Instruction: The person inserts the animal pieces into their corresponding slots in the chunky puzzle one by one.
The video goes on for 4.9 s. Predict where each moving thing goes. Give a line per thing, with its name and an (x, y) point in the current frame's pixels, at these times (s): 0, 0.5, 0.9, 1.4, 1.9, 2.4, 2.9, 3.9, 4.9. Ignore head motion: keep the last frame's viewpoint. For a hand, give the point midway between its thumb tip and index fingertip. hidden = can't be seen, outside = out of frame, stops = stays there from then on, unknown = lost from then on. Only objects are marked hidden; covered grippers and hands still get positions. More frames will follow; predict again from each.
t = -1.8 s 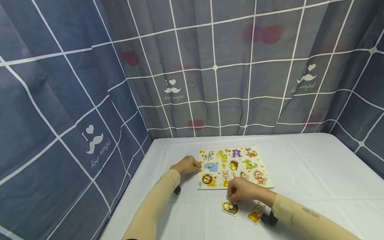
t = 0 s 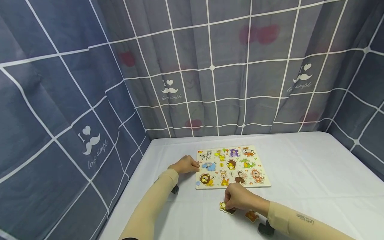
hedgehog puzzle piece: (227, 208) (227, 209) (227, 210) (227, 209) (229, 205) (230, 202) (232, 197) (234, 188) (234, 179)
right hand: (227, 210) (227, 211) (228, 210) (228, 210) (228, 206) (229, 203) (230, 198) (231, 189) (232, 179)

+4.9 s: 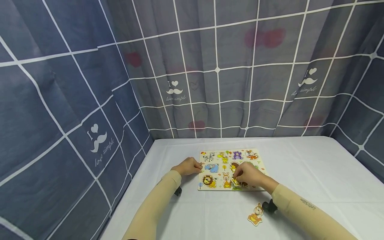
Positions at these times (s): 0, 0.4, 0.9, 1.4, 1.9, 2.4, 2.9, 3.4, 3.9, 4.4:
hedgehog puzzle piece: (238, 181) (238, 179) (237, 176) (235, 172) (235, 169) stops
right hand: (235, 181) (236, 178) (235, 175) (233, 171) (233, 169) stops

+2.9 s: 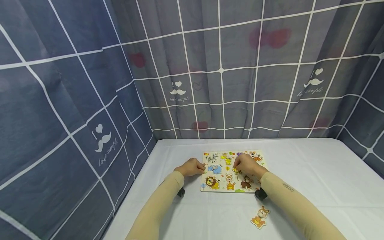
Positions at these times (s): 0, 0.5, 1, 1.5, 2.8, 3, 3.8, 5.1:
right hand: (235, 169) (235, 169) (236, 169) (236, 169) (243, 181) (244, 186) (253, 210) (259, 218)

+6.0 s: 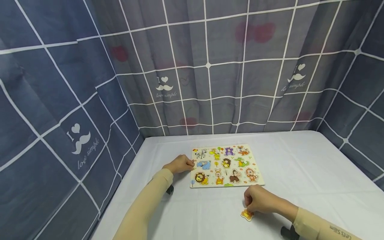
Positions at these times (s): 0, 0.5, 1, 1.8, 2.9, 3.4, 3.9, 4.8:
orange rabbit puzzle piece: (248, 213) (246, 206) (243, 201) (236, 196) (225, 187) (224, 183) (221, 179) (220, 179)
right hand: (249, 212) (246, 206) (240, 202) (233, 198) (222, 187) (221, 183) (219, 180) (218, 180)

